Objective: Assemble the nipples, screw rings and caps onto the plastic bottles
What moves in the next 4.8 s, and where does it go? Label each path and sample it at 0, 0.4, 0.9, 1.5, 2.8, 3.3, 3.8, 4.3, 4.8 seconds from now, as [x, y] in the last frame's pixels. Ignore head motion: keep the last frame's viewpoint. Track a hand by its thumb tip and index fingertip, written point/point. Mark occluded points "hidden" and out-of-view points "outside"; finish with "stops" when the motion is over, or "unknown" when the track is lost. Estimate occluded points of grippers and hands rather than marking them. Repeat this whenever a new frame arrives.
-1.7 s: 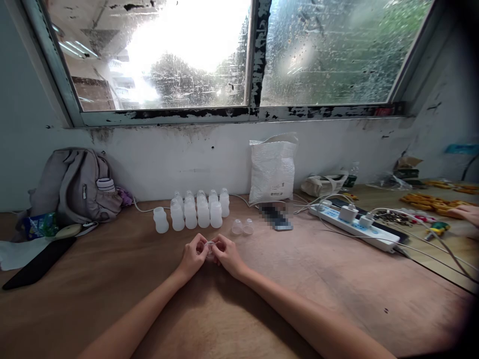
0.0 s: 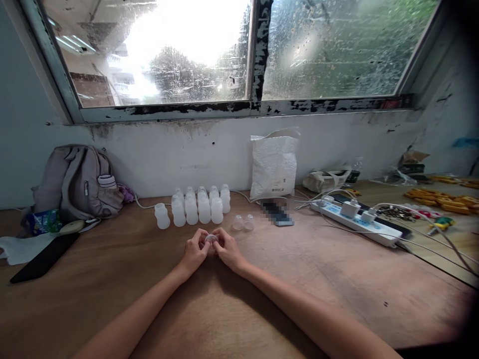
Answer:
screw ring with nipple: [211, 239] [205, 243] [209, 244] [211, 239] [215, 230] [217, 234] [217, 237] [213, 234] [210, 219]
translucent plastic baby bottle: [162, 216] [162, 216] [162, 216] [161, 217] [205, 251] [207, 254] [207, 256] [207, 256] [205, 243]
left hand: [209, 242]/[210, 238] [205, 242]/[204, 240] [207, 242]/[207, 237] [168, 220]/[154, 211] [214, 250]/[213, 250] [213, 255]/[212, 255] [215, 257]/[213, 256] [216, 258]/[217, 255] [211, 243]/[217, 245]
right hand: [215, 242]/[211, 238] [211, 247]/[204, 241] [213, 236]/[215, 238] [217, 232]/[218, 236] [219, 225]/[214, 224] [216, 224]/[226, 233] [216, 226]/[230, 232] [210, 236]/[203, 230] [202, 217]/[199, 216]

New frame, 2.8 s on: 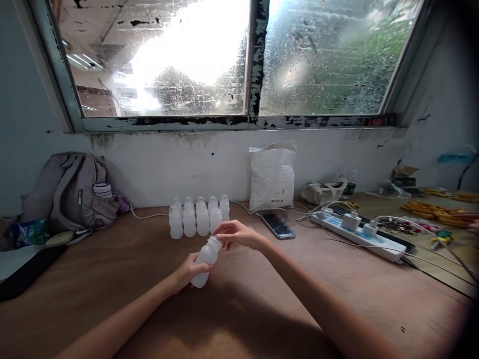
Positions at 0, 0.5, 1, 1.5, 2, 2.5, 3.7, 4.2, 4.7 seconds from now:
screw ring with nipple: [215, 243] [217, 248] [217, 251] [214, 247] [210, 231] [211, 228] [221, 231] stops
translucent plastic baby bottle: [204, 266] [206, 270] [206, 273] [207, 273] [204, 258] [206, 243] [214, 248] stops
clear plastic bottle cap: [238, 235] [238, 235] [238, 235] [238, 235] [238, 235] [238, 235] [233, 221] [232, 212] [232, 225]
left hand: [213, 265]/[212, 266] [213, 271]/[212, 271] [214, 274]/[213, 272] [216, 274]/[217, 272] [211, 257]/[218, 259] [215, 253]/[211, 238] [218, 249]/[217, 240] stops
right hand: [219, 237]/[214, 236] [216, 237]/[226, 247] [216, 239]/[230, 246] [210, 250]/[202, 243] [201, 228]/[198, 228] [200, 228]/[203, 229] [236, 216]/[238, 220] [236, 207]/[234, 204] [231, 214]/[241, 223]

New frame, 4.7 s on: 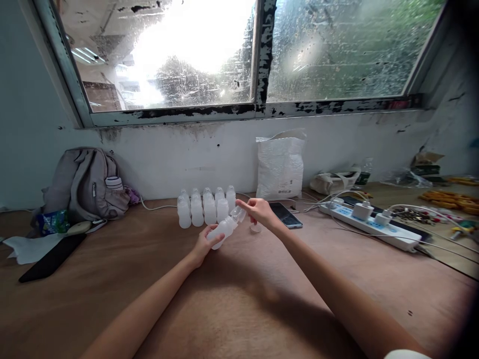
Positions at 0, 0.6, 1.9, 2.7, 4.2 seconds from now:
screw ring with nipple: [231, 222] [230, 221] [246, 279] [226, 223] [169, 203]
translucent plastic baby bottle: [221, 234] [220, 234] [224, 286] [221, 244] [171, 216]
clear plastic bottle cap: [239, 213] [234, 217] [254, 279] [229, 216] [168, 200]
left hand: [223, 234]/[221, 228] [220, 230]/[221, 227] [211, 267]/[217, 281] [224, 250]/[223, 239] [197, 223]/[198, 218]
right hand: [238, 203]/[248, 212] [239, 215]/[233, 209] [254, 261]/[247, 278] [224, 216]/[225, 221] [219, 210]/[224, 204]

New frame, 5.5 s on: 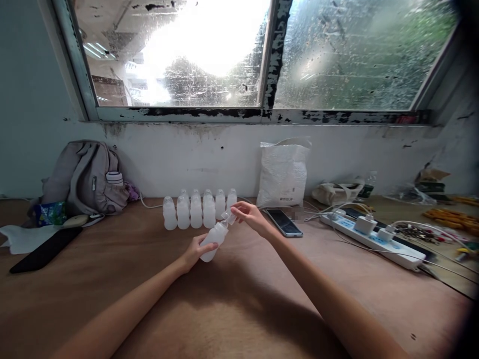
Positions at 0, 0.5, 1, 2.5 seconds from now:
translucent plastic baby bottle: [213, 243] [212, 243] [210, 239] [223, 237]
clear plastic bottle cap: [229, 216] [224, 223] [232, 232] [221, 218]
left hand: [217, 243]/[220, 239] [217, 242]/[219, 241] [213, 239]/[209, 233] [230, 246]/[225, 238]
right hand: [233, 209]/[231, 210] [224, 215]/[225, 218] [226, 223]/[227, 228] [228, 205]/[227, 213]

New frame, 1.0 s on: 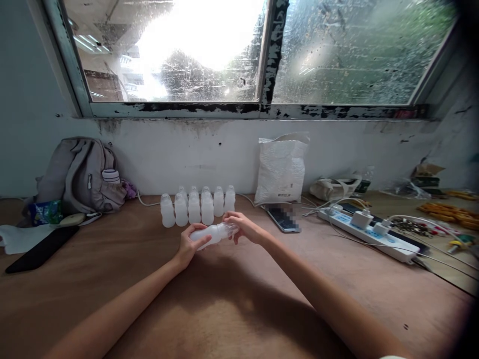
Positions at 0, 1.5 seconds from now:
translucent plastic baby bottle: [207, 236] [221, 235]
clear plastic bottle cap: [230, 229] [220, 215]
left hand: [211, 236]/[207, 230] [228, 243]/[223, 235]
right hand: [224, 220]/[225, 225] [226, 202]/[225, 210]

